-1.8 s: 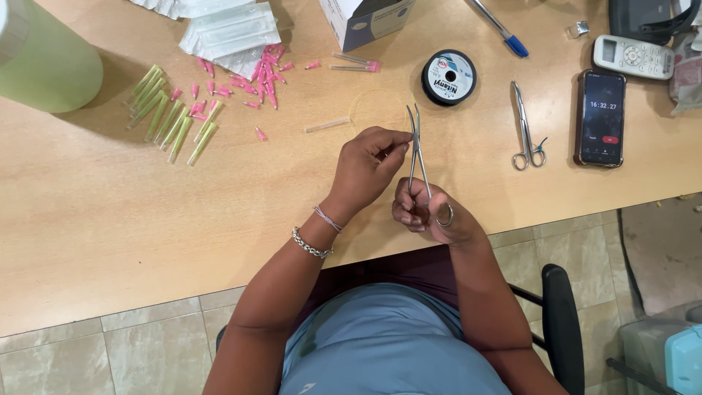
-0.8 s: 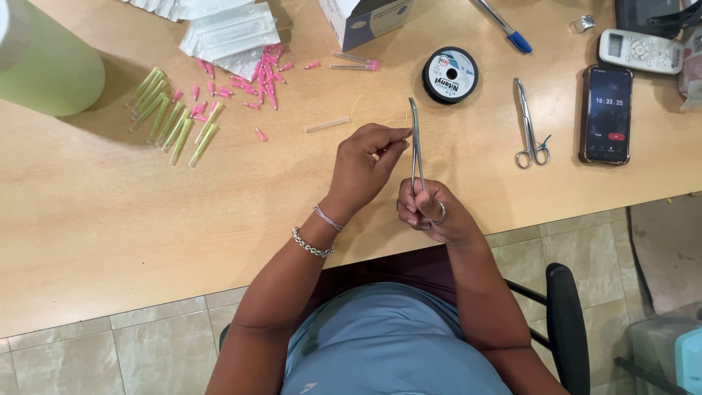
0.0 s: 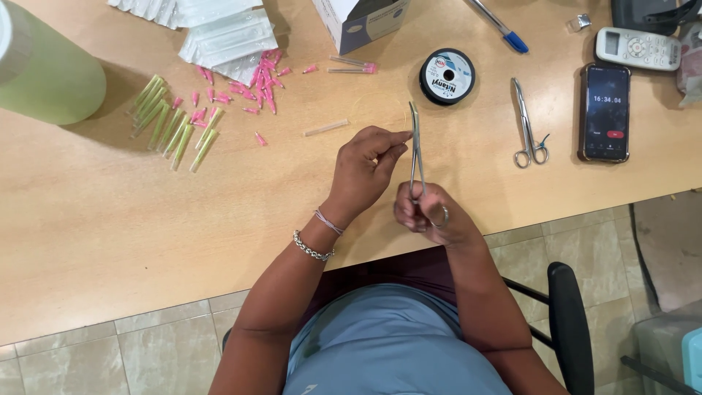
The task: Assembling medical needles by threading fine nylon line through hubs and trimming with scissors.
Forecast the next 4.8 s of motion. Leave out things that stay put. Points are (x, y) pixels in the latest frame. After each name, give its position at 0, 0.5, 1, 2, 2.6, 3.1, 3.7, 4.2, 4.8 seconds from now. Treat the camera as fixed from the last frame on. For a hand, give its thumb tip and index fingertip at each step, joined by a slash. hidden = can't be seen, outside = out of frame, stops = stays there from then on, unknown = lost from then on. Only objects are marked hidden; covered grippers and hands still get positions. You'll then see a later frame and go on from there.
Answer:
curved steel forceps: (418, 160) (415, 163) (411, 158) (426, 163) (414, 157) (414, 157) (429, 183) stops
needle with yellow nylon line: (411, 122) (400, 121) (405, 126) (405, 125) (410, 124) (407, 121) (410, 144) stops
left hand: (401, 146)/(408, 132) (394, 138)/(400, 127) (398, 147)/(405, 136) (396, 141)/(401, 129) (401, 147)/(405, 134) (396, 144)/(405, 129) (406, 158)/(412, 146) (404, 162)/(412, 150) (403, 166)/(412, 153)
right hand: (434, 196)/(408, 211) (442, 202)/(396, 210) (446, 193)/(395, 208) (458, 192)/(406, 208) (449, 190)/(396, 207) (431, 194)/(411, 212) (423, 234)/(438, 229) (427, 230)/(444, 234) (428, 233)/(445, 235)

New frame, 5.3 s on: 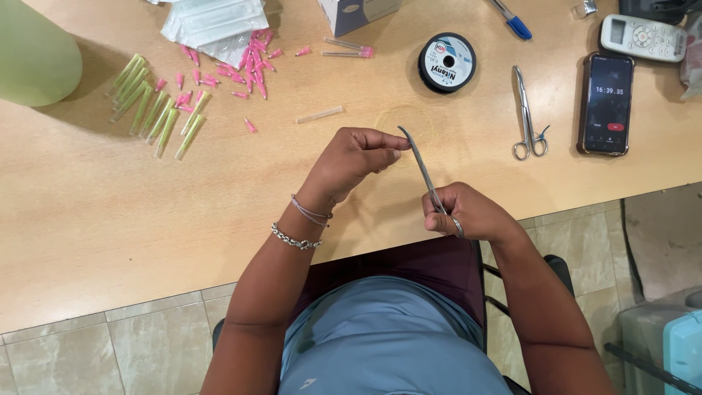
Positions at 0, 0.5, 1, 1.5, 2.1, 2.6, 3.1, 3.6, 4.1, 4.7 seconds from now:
curved steel forceps: (426, 177) (425, 177) (426, 178) (424, 178) (482, 166) (487, 128) stops
needle with yellow nylon line: (407, 136) (407, 136) (407, 137) (407, 137) (383, 105) (385, 116) (367, 104) (376, 98) (371, 103) (364, 90)
left hand: (397, 158)/(406, 143) (397, 155)/(408, 141) (400, 156)/(410, 141) (402, 155)/(411, 140) (369, 122)/(376, 103) (378, 125)/(379, 110) (369, 117)/(371, 94) (373, 113)/(374, 102) (370, 119)/(375, 110) (355, 103)/(358, 78)
right hand: (421, 225)/(437, 228) (415, 221)/(434, 227) (412, 223)/(435, 225) (410, 224)/(434, 224) (467, 223)/(474, 208) (477, 165)/(500, 152) (402, 93)/(392, 83) (379, 81)/(379, 85) (374, 88)/(368, 93) (373, 85)/(369, 88)

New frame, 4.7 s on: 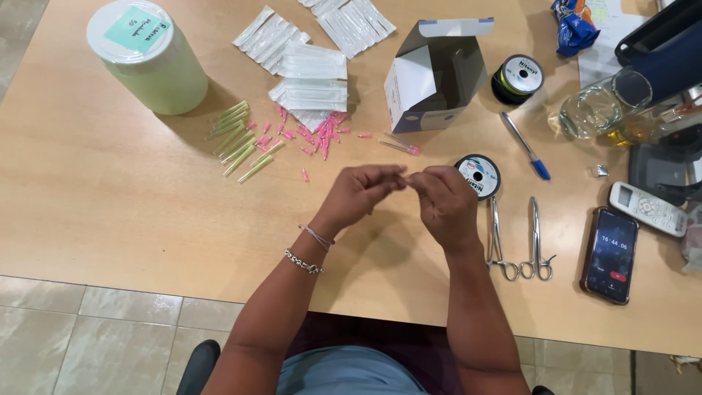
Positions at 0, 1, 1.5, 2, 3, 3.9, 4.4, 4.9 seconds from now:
needle with yellow nylon line: (405, 179) (420, 189) (413, 184) (387, 177) (400, 171) (406, 172) (388, 197) (398, 186)
left hand: (395, 186)/(403, 169) (403, 210)/(415, 197) (403, 199)/(414, 185) (386, 175)/(390, 153) (399, 180)/(403, 164) (398, 178)/(402, 167) (393, 213)/(396, 204) (395, 195)/(392, 164)
right hand: (414, 177)/(410, 179) (427, 170)/(426, 171) (416, 178)/(413, 181) (395, 188)/(396, 194) (402, 179)/(405, 184) (415, 174)/(415, 174) (398, 198)/(392, 198) (403, 183)/(406, 182)

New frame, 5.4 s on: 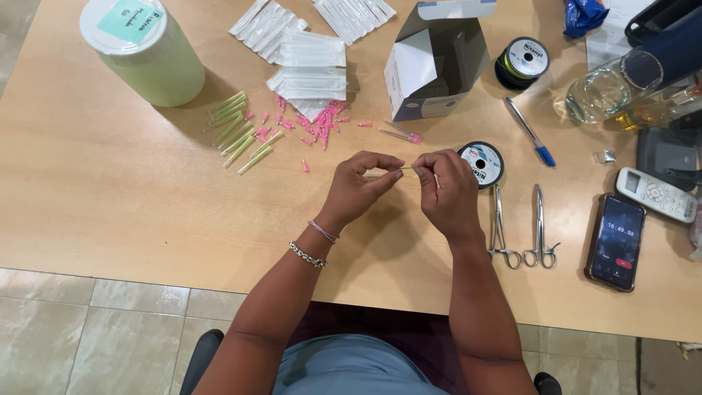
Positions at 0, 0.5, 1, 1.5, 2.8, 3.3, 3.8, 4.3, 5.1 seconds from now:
needle with yellow nylon line: (407, 168) (405, 166) (387, 169) (395, 168) (399, 164) (399, 167) stops
left hand: (401, 176)/(401, 165) (395, 167)/(397, 164) (392, 175)/(391, 183) (394, 170)/(396, 165) (389, 165)/(395, 160) (394, 170)/(400, 164) (397, 168)/(399, 165) (394, 167)/(398, 160) (393, 172)/(398, 150)
right hand: (417, 164)/(418, 167) (416, 164)/(415, 164) (387, 181)/(384, 161) (393, 173)/(393, 167) (413, 161)/(411, 162) (410, 162)/(409, 164) (406, 164)/(406, 166) (405, 162)/(407, 165) (401, 173)/(403, 159)

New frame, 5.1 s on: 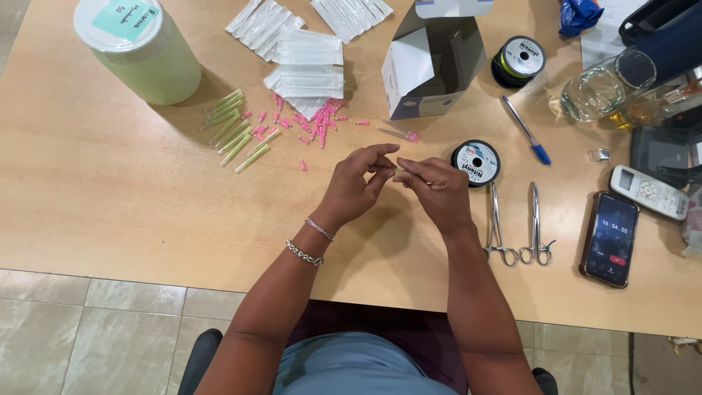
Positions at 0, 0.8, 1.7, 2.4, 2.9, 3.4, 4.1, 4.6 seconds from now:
left hand: (391, 172)/(396, 150) (389, 168)/(394, 152) (393, 167)/(398, 160) (390, 174)/(396, 170) (396, 174)/(398, 174) (392, 179)/(395, 177) (393, 175)/(401, 169) (397, 174)/(400, 155)
right hand: (399, 172)/(401, 159) (407, 168)/(406, 159) (406, 167)/(406, 158) (400, 174)/(400, 163) (396, 186)/(398, 171) (397, 177)/(397, 170) (406, 170)/(406, 164) (403, 172)/(404, 164)

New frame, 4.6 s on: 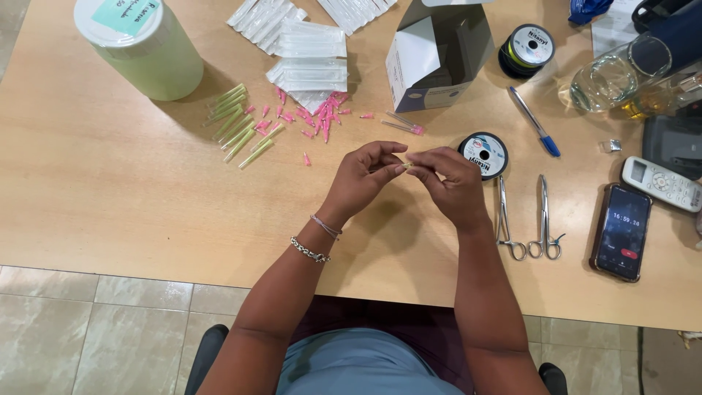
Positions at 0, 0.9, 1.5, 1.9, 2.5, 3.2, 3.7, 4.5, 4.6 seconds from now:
needle with yellow nylon line: (406, 166) (412, 162) (403, 155) hidden hidden (259, 150) stops
clear plastic needle sheath: (403, 166) (409, 162) (401, 156) hidden hidden (258, 150) stops
capped needle with pink hub: (401, 127) (401, 127) (401, 127) (401, 127) (420, 133) (411, 150) (416, 148) (409, 147) (409, 147)
left hand: (402, 168)/(405, 148) (403, 163)/(407, 154) (396, 156)/(402, 141) (375, 148)/(380, 136) (280, 132)/(276, 130) (411, 156)/(411, 136) (402, 166)/(410, 154) (381, 155)/(386, 134) (384, 157)/(385, 134)
right hand: (409, 165)/(410, 157) (412, 156)/(420, 153) (406, 154)/(414, 154) (401, 158)/(406, 149) (434, 147)/(431, 139) (413, 153)/(415, 153) (421, 147)/(417, 136) (427, 154)/(420, 148) (426, 156)/(420, 150)

